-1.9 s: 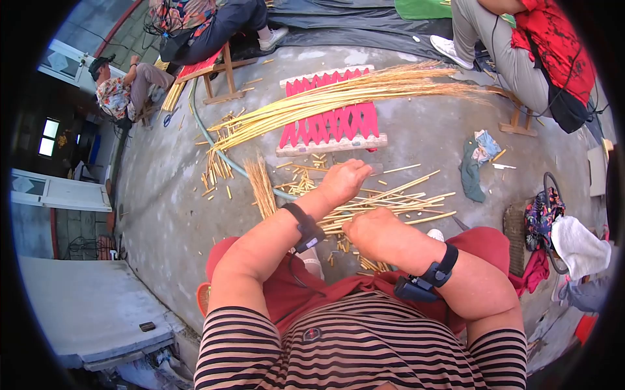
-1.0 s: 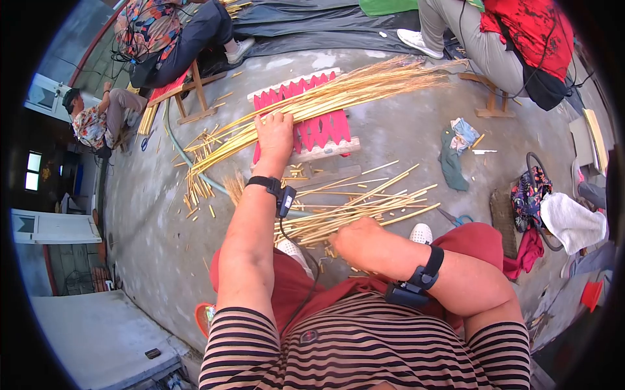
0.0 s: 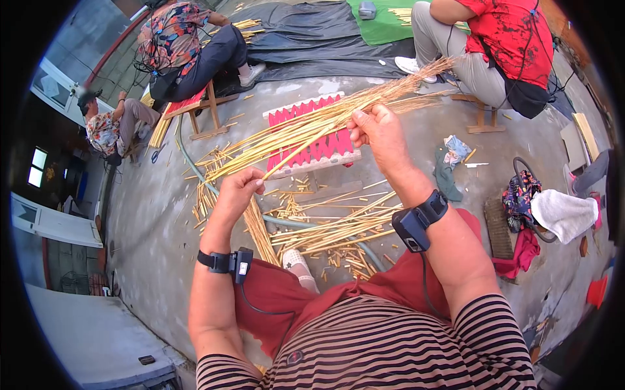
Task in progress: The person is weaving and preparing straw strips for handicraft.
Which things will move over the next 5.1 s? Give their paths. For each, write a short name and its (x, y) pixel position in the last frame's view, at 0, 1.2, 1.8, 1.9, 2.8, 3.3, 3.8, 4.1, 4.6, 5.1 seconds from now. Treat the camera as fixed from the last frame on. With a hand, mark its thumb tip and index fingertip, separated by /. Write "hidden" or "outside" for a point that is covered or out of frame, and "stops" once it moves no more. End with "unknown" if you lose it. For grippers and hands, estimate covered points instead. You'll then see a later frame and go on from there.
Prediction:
straw stalk with feathery head: (317, 137) (302, 153) (303, 148) (303, 148) (323, 153) (323, 152) (326, 156) (327, 150) (334, 153) (329, 158)
left hand: (263, 181)/(266, 178) (297, 162)/(301, 155) (300, 160)/(299, 150) (300, 160)/(299, 151) (320, 159)/(323, 152) (318, 160)/(319, 151) (326, 164)/(326, 156) (328, 157)/(330, 155) (335, 161)/(335, 158) (329, 165)/(329, 150)
right hand: (353, 114)/(353, 120) (312, 154)/(310, 156) (375, 106)/(372, 108) (362, 117)/(359, 118) (322, 161)/(323, 162) (343, 144)/(342, 142) (340, 143)/(341, 144) (341, 146)/(340, 147) (345, 144)/(344, 146) (346, 137)/(346, 141)

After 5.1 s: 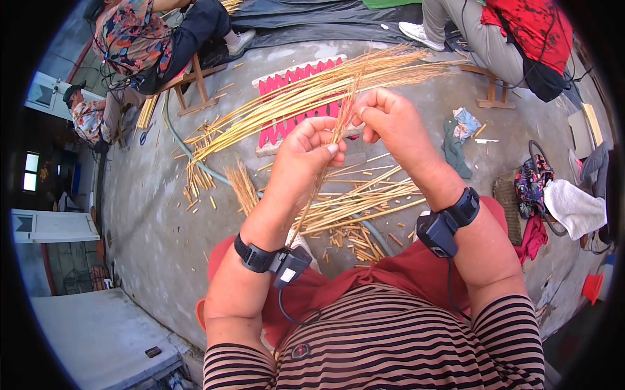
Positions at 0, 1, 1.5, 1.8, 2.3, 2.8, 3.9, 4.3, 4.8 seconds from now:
straw stalk with feathery head: (338, 135) (342, 126) (341, 121) (339, 117) (364, 126) (383, 95) (388, 98) (390, 99) (338, 123)
left hand: (338, 144)/(337, 124) (339, 135)/(336, 131) (342, 131)/(341, 128) (338, 129)/(339, 131) (362, 132)/(361, 126) (383, 96)/(382, 91) (388, 100)/(389, 100) (391, 103)/(391, 103) (338, 81)/(344, 80)
right hand: (360, 108)/(360, 113) (346, 130)/(349, 129) (355, 130)/(357, 127) (377, 110)/(378, 105) (387, 69)/(382, 70) (394, 67)/(394, 71) (407, 94)/(409, 89) (408, 94)/(412, 87) (403, 94)/(406, 97)

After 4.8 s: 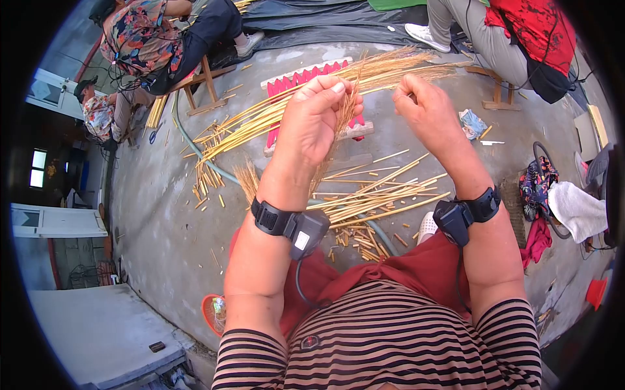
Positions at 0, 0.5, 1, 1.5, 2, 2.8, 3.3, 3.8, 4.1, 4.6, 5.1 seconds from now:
straw stalk with feathery head: (340, 125) (315, 134) (331, 130) (323, 127) (323, 132) (331, 130) (327, 131) (303, 136) (277, 133) (310, 138) (320, 136)
left hand: (339, 85)/(345, 84) (306, 84)/(314, 81) (284, 111)/(296, 108) (309, 145)/(314, 143) (310, 143)/(318, 144) (324, 141)/(327, 138) (324, 143)/(320, 143) (304, 145)/(299, 148) (283, 141)/(279, 147) (311, 149)/(310, 150) (323, 146)/(320, 152)
right hand: (403, 96)/(406, 99) (322, 167)/(318, 155) (344, 113)/(340, 117) (349, 99)/(343, 103) (352, 104)/(343, 100) (332, 137)/(331, 138) (330, 140)/(330, 142) (344, 136)/(344, 134) (328, 133)/(328, 135) (321, 139)/(319, 137) (334, 142)/(334, 139)

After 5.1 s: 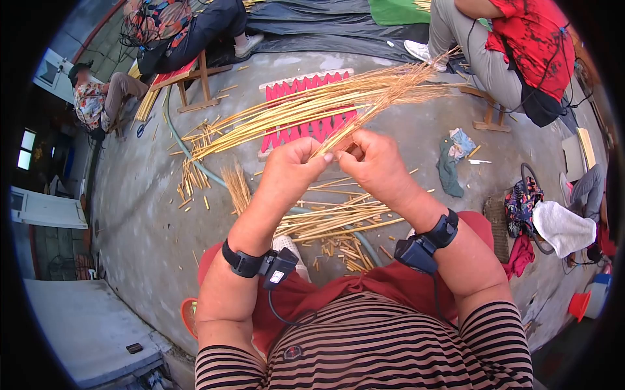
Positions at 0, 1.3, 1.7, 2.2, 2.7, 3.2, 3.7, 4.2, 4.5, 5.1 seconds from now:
straw stalk with feathery head: (328, 145) (322, 132) (321, 137) (336, 141) (328, 141) (180, 154) (219, 237) (239, 217) hidden hidden
left hand: (330, 156)/(325, 162) (316, 144)/(319, 156) (315, 145)/(328, 161) (339, 152)/(344, 151) (333, 150)/(333, 152) (192, 160)/(192, 163) (225, 242)/(226, 243) (239, 217)/(238, 220) (242, 221)/(240, 225) (191, 169)/(195, 168)
right hand: (342, 153)/(342, 150) (378, 110)/(378, 113) (339, 139)/(336, 133) (348, 140)/(349, 142) (350, 143)/(350, 142) (352, 133)/(356, 133) (372, 206)/(371, 193) (365, 214)/(362, 202) (356, 216)/(352, 204) (370, 213)/(369, 212)

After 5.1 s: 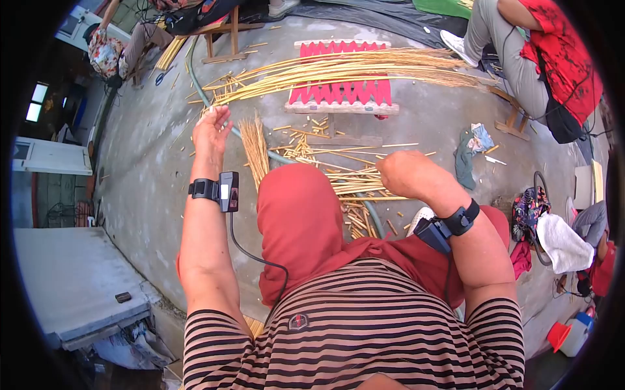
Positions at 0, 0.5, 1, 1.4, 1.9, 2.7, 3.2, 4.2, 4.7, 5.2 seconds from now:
straw stalk with feathery head: hidden hidden (363, 85) (375, 83) (400, 108) (387, 104) (394, 122) (430, 90) (384, 94) (366, 100)
left hand: (215, 109)/(220, 109) (372, 57)/(365, 71) (355, 84)/(353, 83) (357, 94)/(359, 91) (382, 118)/(385, 118) (340, 80)/(339, 71) (355, 62)/(355, 54) (424, 92)/(427, 90) (378, 99)/(381, 96) (362, 104)/(363, 97)
right hand: (393, 175)/(391, 175) (398, 186)/(394, 181) (399, 184)/(395, 179) (417, 131)/(422, 121) (425, 93)/(418, 98) (398, 94)/(394, 93) (409, 109)/(403, 104) (435, 93)/(432, 90) (394, 95)/(390, 93) (375, 103)/(371, 104)

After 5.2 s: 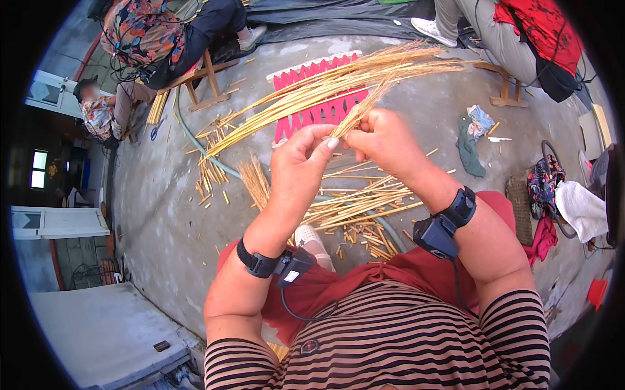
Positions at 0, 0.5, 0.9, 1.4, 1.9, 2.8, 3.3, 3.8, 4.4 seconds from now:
left hand: (334, 141)/(334, 132) (336, 152)/(336, 141) (328, 146)/(329, 137) (339, 146)/(344, 140) (332, 140)/(335, 143) (340, 147)/(340, 139) (329, 149)/(344, 120) (343, 144)/(347, 141) (337, 147)/(336, 145)
right hand: (347, 136)/(344, 136) (366, 127)/(369, 128) (365, 115)/(365, 115) (352, 131)/(353, 133) (366, 131)/(368, 128) (377, 116)/(376, 112) (354, 132)/(353, 134) (358, 133)/(355, 135) (377, 111)/(374, 107)

